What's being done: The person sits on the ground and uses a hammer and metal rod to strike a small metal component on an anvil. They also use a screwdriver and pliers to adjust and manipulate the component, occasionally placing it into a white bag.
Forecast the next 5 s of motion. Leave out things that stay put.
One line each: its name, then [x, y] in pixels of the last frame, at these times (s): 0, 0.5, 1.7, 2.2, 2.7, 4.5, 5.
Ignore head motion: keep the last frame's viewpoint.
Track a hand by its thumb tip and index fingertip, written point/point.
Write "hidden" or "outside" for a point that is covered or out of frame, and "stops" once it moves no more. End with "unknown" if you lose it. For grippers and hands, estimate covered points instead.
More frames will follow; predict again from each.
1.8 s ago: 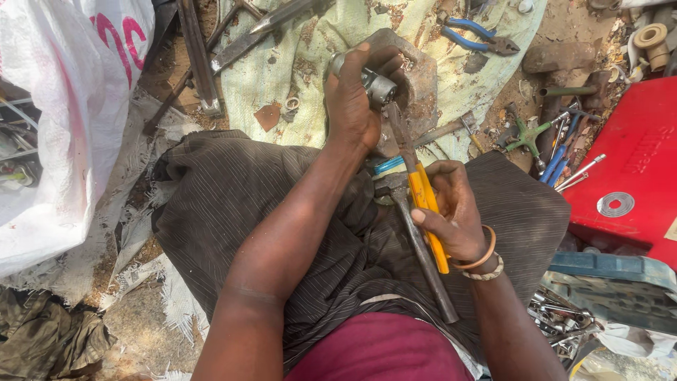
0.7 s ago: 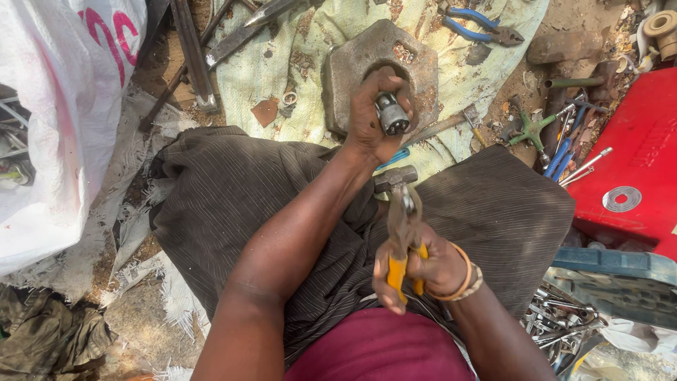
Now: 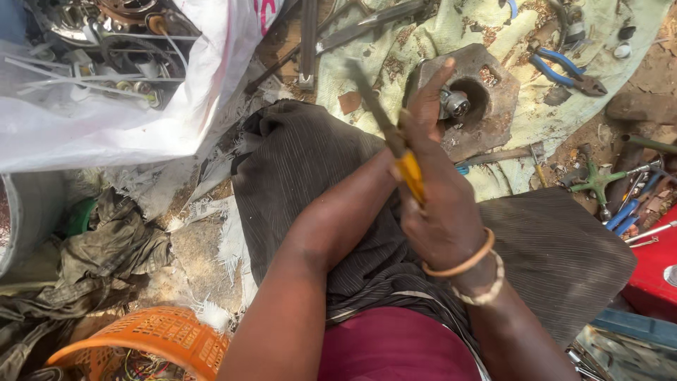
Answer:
yellow-handled pliers: [398, 148] [567, 152] [509, 149] stops
metal cylinder component with dark end: [453, 103] [407, 75] [480, 173] [493, 183] [470, 187] hidden hidden
short metal component with purple tab: [572, 30] [572, 30] [572, 30] [572, 30] [572, 30] [572, 30] [608, 24]
left hand: [433, 67]/[438, 80] [392, 48]/[407, 56] [469, 174]/[461, 151] [493, 211]/[499, 174] [494, 211]/[485, 178] [544, 62]/[548, 59] [601, 42]/[622, 14]
right hand: [413, 175]/[419, 134] [545, 176]/[547, 149] [509, 197]/[514, 165] [523, 186]/[511, 163] [489, 179]/[465, 172] [468, 152]/[467, 151] [488, 139]/[484, 137]

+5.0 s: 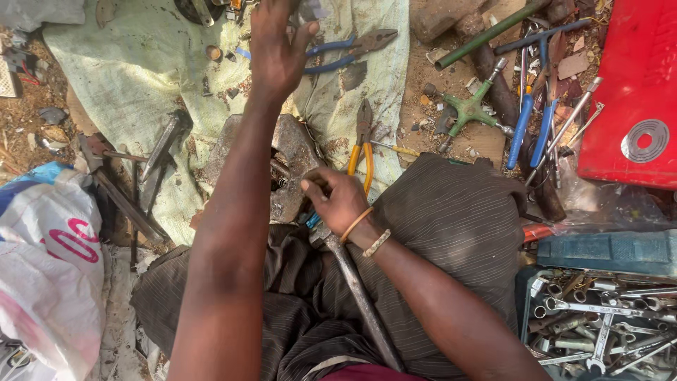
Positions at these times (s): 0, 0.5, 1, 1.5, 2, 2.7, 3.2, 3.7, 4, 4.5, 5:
short metal component with purple tab: [310, 11] [303, 178] [311, 209] [314, 203] [327, 209] hidden hidden hidden hidden hidden hidden
blue-handled pliers: [349, 50] [349, 50] [349, 50] [349, 50] [349, 50] [349, 50] [349, 50] [349, 50] [366, 62] [365, 78] [365, 78]
curved dark cable with metal end: [294, 28] [294, 28] [294, 28] [294, 28] [294, 28] [294, 28] [294, 28] [294, 28] [306, 25] [295, 24] [271, 49]
left hand: [313, 32]/[300, 3] [298, 230]/[278, 195] [297, 271]/[304, 237] [311, 286]/[289, 248] [297, 291]/[278, 261] outside [226, 200]/[222, 191] [303, 52]/[291, 60] [296, 43]/[289, 38] [292, 34]/[290, 23] [279, 74]/[291, 87]
right hand: [304, 183]/[307, 180] [312, 224]/[307, 192] [311, 286]/[316, 257] [320, 258]/[312, 227] [325, 263]/[321, 243] [316, 255]/[311, 245] [300, 252]/[306, 238] [302, 235]/[306, 225] [304, 231]/[311, 222] [307, 227]/[313, 220] [300, 219]/[309, 213]

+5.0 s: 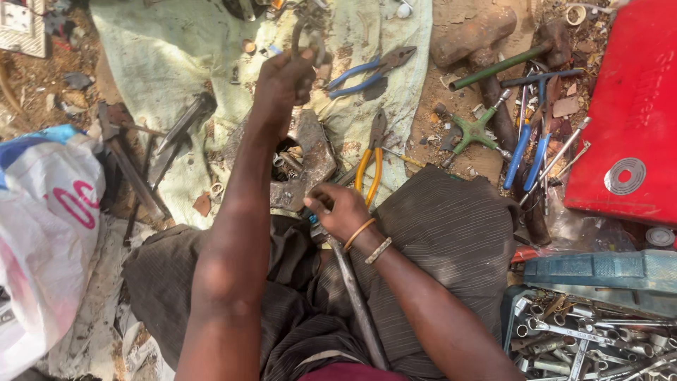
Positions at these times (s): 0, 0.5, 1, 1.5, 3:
curved dark cable with metal end: [297, 38] outside outside hidden hidden
left hand: [306, 58]/[315, 73] outside outside unknown
right hand: [305, 203]/[313, 200] [331, 219]/[334, 210] [335, 222]/[340, 214] [339, 227]/[345, 216] [315, 238]/[324, 236]

